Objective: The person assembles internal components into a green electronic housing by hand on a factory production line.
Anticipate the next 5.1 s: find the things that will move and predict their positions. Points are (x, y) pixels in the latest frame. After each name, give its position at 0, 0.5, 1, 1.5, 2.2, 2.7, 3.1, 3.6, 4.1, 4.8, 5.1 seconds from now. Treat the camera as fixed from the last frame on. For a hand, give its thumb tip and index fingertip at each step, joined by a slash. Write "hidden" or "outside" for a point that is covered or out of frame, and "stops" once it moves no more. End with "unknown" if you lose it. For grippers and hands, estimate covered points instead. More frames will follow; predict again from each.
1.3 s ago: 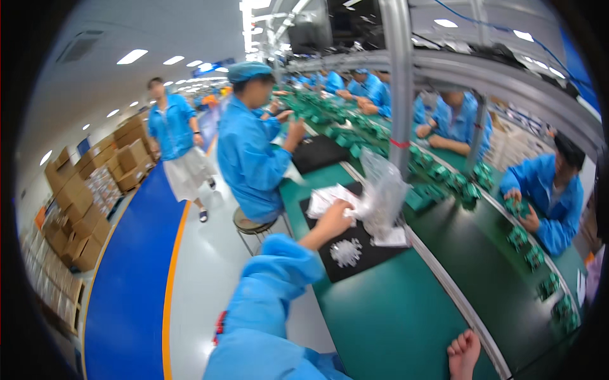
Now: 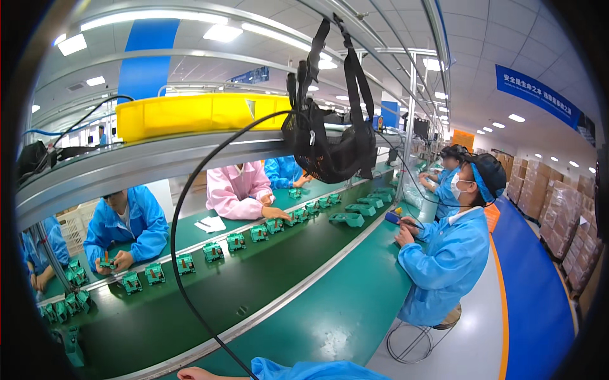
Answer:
green plastic housing with round black speaker: (71, 346) (71, 346) (71, 346) (71, 346) (86, 336) outside outside stops
right hand: (179, 374)/(186, 379) (269, 301)/(262, 296) (302, 280)/(296, 280) outside (251, 375)/(244, 371) (252, 353)/(243, 350) outside outside/(194, 376) outside (220, 365)/(225, 365) (223, 368)/(221, 373)

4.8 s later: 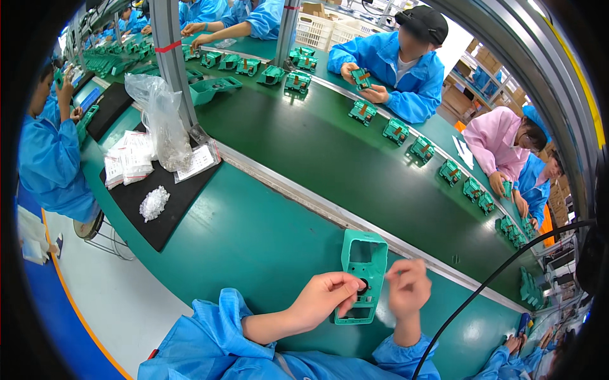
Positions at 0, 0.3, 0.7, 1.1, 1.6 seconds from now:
left hand: (355, 287)/(362, 289) (357, 335)/(360, 325) (339, 326)/(341, 322) stops
right hand: (389, 273)/(399, 282) (374, 269)/(369, 271) (371, 268)/(365, 266) (374, 269)/(365, 262) (371, 268)/(363, 259)

